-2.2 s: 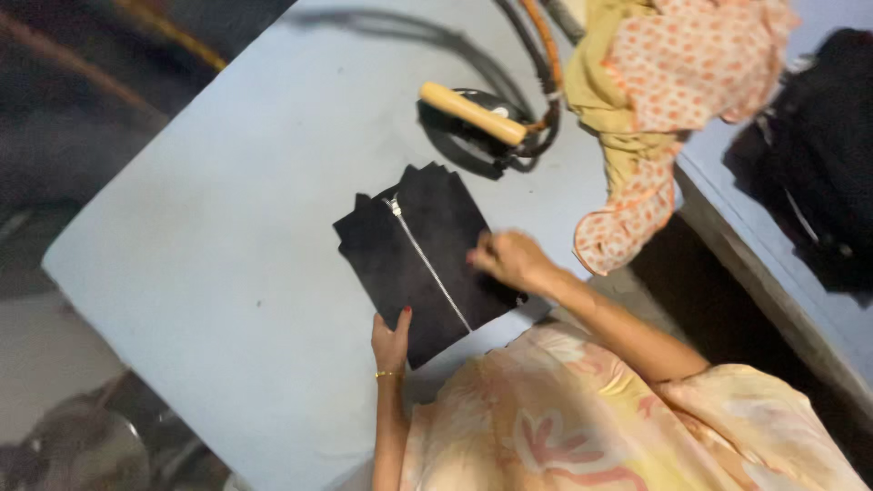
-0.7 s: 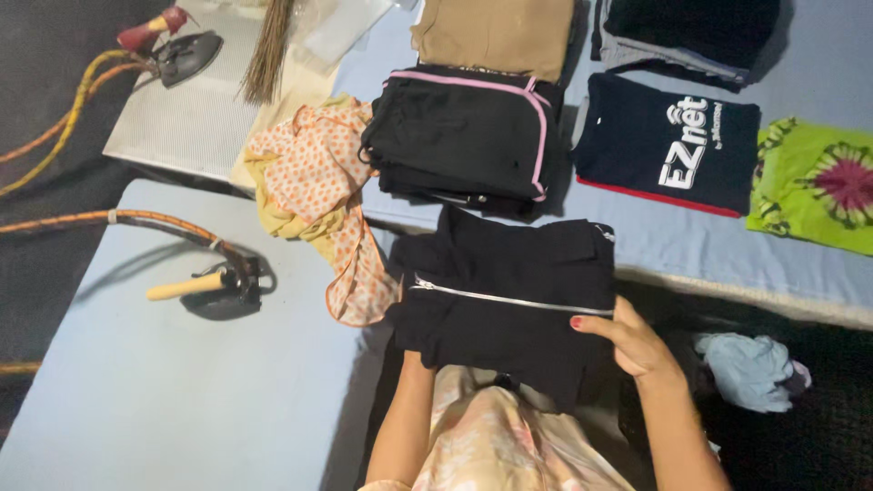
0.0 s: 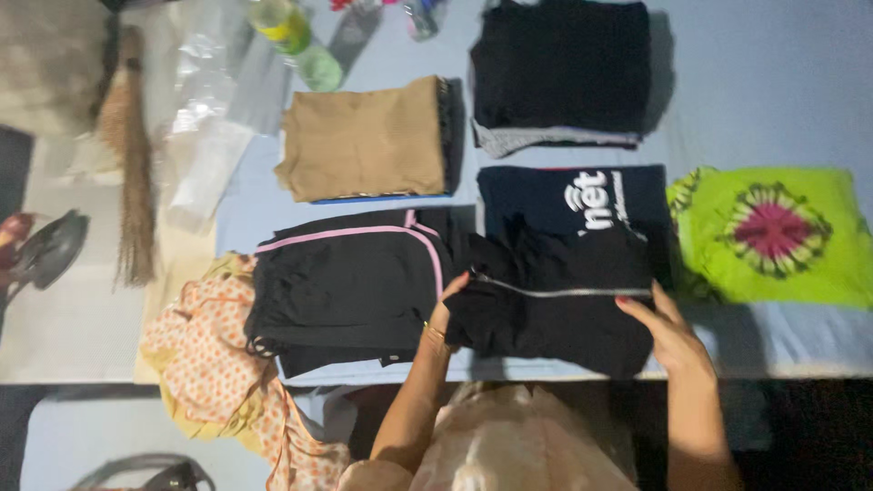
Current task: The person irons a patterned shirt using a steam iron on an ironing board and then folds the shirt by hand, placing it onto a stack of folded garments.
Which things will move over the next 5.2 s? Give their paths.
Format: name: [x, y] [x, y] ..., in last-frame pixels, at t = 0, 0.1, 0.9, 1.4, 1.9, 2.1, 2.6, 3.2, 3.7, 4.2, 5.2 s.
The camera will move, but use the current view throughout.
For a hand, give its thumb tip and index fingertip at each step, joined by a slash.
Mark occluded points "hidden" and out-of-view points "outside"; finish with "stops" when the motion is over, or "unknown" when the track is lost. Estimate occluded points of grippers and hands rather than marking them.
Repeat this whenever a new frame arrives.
black zippered garment: [552, 297] [542, 267] [524, 73] [544, 44] [548, 56] [548, 72] [557, 160] hidden hidden hidden hidden
orange-dotted shirt with yellow lining: [218, 361] [218, 361] [218, 361] [218, 361] [218, 361] [218, 361] [218, 361] [218, 361] [199, 475] outside outside
left hand: [466, 273]/[492, 282] [463, 255]/[485, 265] [428, 91]/[448, 90] [461, 71]/[449, 50] [544, 78]/[526, 37] [538, 100]/[521, 67] [400, 336]/[391, 322] [322, 485]/[311, 477] outside outside outside
right hand: [622, 303]/[645, 281] [608, 276]/[625, 245] [619, 80]/[640, 35] [634, 48]/[656, 18] [588, 68]/[610, 21] [590, 88]/[607, 45] [532, 331]/[527, 315] [349, 465]/[331, 451] [258, 437]/[260, 416] outside outside

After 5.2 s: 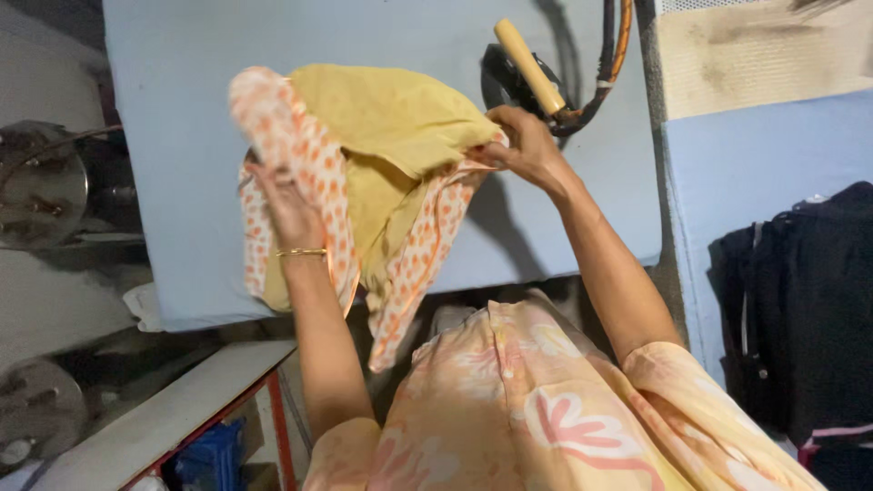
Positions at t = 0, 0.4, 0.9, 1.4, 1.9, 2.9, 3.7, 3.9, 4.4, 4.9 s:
black steam iron with wooden handle: [525, 89] [510, 99] [461, 119] [423, 115] stops
orange-dotted shirt with yellow lining: [368, 184] [336, 180] [309, 188] [354, 178] [382, 172] [382, 180] [265, 165] [347, 180] [354, 192] [316, 212]
left hand: [253, 174]/[272, 139] [386, 237]/[374, 223] [309, 212]/[254, 205] [262, 212]/[261, 213] [307, 227]/[294, 217] [356, 280]/[354, 253] [91, 171]/[137, 136] [208, 201]/[232, 188] [318, 214]/[312, 201] [267, 196]/[294, 185]
right hand: [487, 150]/[487, 127] [527, 66]/[532, 60] [499, 71]/[496, 60] [421, 184]/[420, 177] [402, 211]/[411, 185] [437, 162]/[442, 147] [445, 146]/[443, 125] [499, 156]/[493, 137] [401, 225]/[401, 156] [371, 190]/[356, 181]

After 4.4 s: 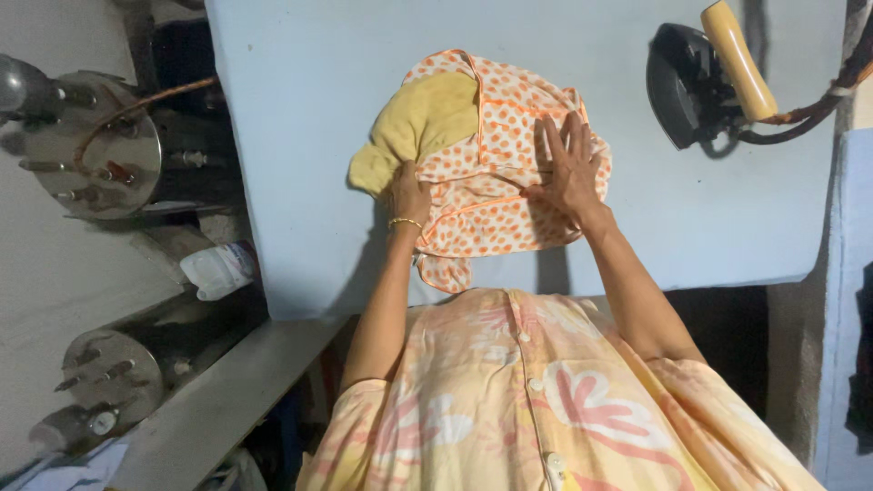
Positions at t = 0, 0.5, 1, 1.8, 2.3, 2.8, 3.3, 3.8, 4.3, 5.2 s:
orange-dotted shirt with yellow lining: [484, 157] [470, 180] [489, 177] [508, 97] [487, 108] [484, 110] [505, 64] [468, 129] [413, 5] [486, 83]
left hand: [426, 177]/[418, 162] [411, 156]/[440, 145] [436, 127]/[472, 139] [440, 191]/[444, 173] [455, 228]/[434, 207] [392, 184]/[404, 174] [321, 158]/[321, 146] [302, 129]/[265, 85] [189, 99]/[97, 83] [391, 160]/[372, 141]
right hand: [527, 198]/[549, 120] [526, 157]/[502, 146] [595, 191]/[592, 185] [644, 142]/[639, 143] [514, 148]/[526, 117] [517, 158]/[502, 142] [685, 58]/[686, 27] [729, 121]/[697, 98] unknown

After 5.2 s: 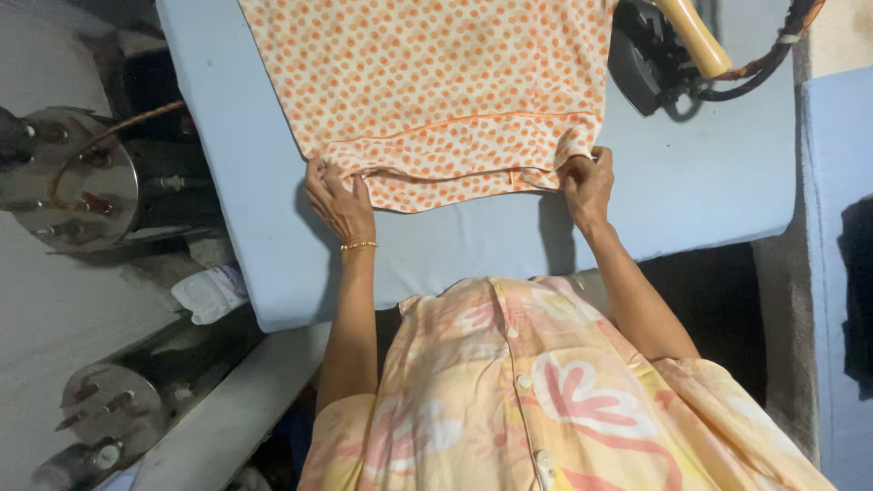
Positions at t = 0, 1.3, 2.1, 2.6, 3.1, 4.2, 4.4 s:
orange-dotted shirt with yellow lining: [443, 89] [434, 97] [479, 98] [474, 105] [472, 105] [271, 54] [468, 94]
left hand: [360, 180]/[337, 165] [345, 214]/[328, 209] [363, 193]/[354, 166] [368, 224]/[369, 208] [342, 218]/[344, 203] outside [201, 229]/[183, 200]
right hand: [572, 177]/[566, 171] [509, 193]/[513, 156] [681, 163]/[668, 138] [643, 156]/[642, 151] [642, 186]/[622, 168] [823, 50]/[788, 28] [745, 166]/[707, 143]

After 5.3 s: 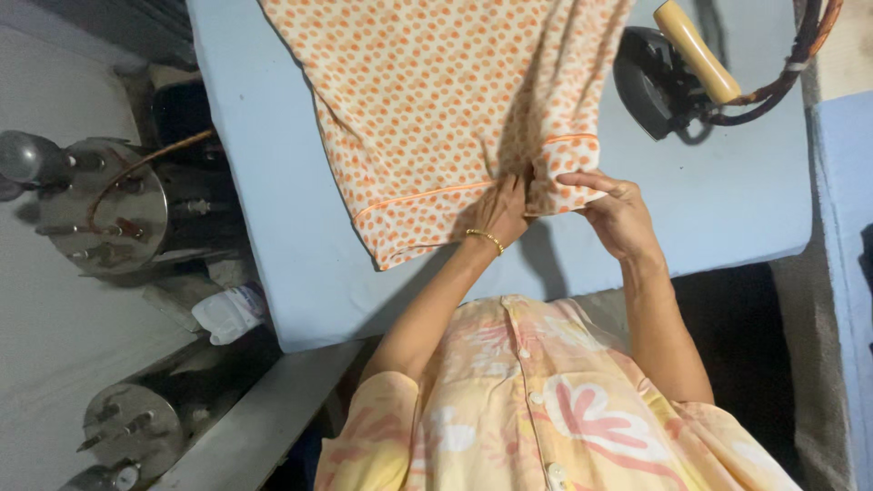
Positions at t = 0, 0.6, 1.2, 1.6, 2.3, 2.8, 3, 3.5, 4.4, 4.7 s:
black steam iron with wooden handle: [666, 82] [666, 82] [666, 82] [666, 82] [666, 82] [579, 68] [566, 89] [419, 222] [240, 347] [270, 295]
orange-dotted shirt with yellow lining: [457, 116] [403, 70] [476, 175] [380, 68] [446, 127] [432, 136] [421, 143] [421, 143] [418, 142] [404, 131]
left hand: [532, 208]/[528, 171] [383, 144]/[391, 108] [242, 102]/[277, 79] [148, 193]/[132, 142] [352, 232]/[345, 230] [492, 192]/[482, 154] [498, 211]/[493, 172] [412, 221]/[386, 196] [311, 267]/[290, 254] [275, 298]/[262, 288]
right hand: [583, 205]/[563, 178] [470, 166]/[472, 155] [663, 50]/[666, 46] [711, 4]/outside [587, 204]/[573, 191] [641, 72]/[661, 51] [625, 76]/[643, 62] [591, 183]/[589, 152] [455, 223]/[442, 211] [351, 247]/[333, 235]

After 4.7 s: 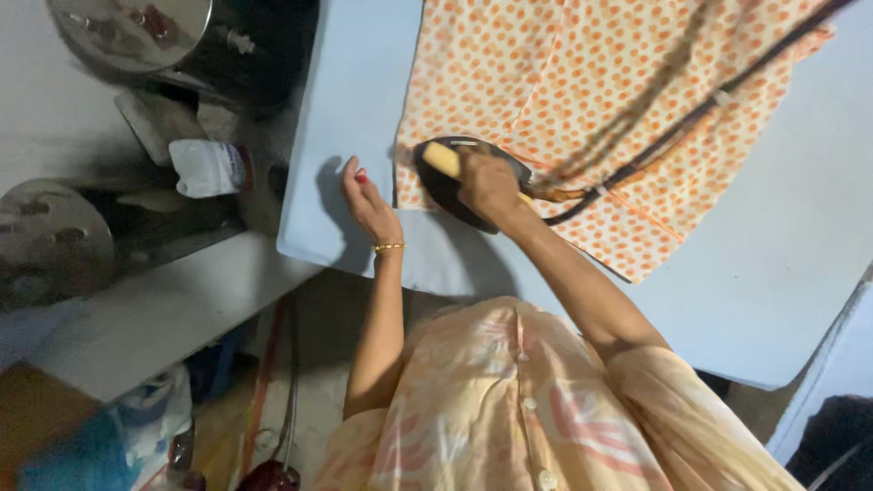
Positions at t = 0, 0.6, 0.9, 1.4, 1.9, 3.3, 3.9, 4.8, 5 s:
black steam iron with wooden handle: [467, 180] [643, 190] [659, 134] [664, 120] [783, 166] [562, 77] [781, 223] [865, 187] [865, 187]
orange-dotted shirt with yellow lining: [587, 109] [587, 109] [587, 109] [587, 109] [587, 109] [587, 109] [587, 109] [610, 86] [634, 104]
left hand: [362, 176]/[354, 158] [524, 197]/[530, 178] [545, 217]/[546, 205] [544, 206]/[545, 191] [540, 210]/[528, 171] [510, 219]/[487, 198] [540, 224]/[530, 197] [457, 150]/[423, 147] [450, 155]/[438, 149]
right hand: [470, 175]/[460, 152] [626, 194]/[619, 180] [640, 140]/[633, 129] [653, 116]/[647, 109] [779, 168]/[778, 155] [581, 80]/[566, 57] [802, 223]/[809, 211] [674, 222]/[686, 227] [714, 241]/[739, 235]

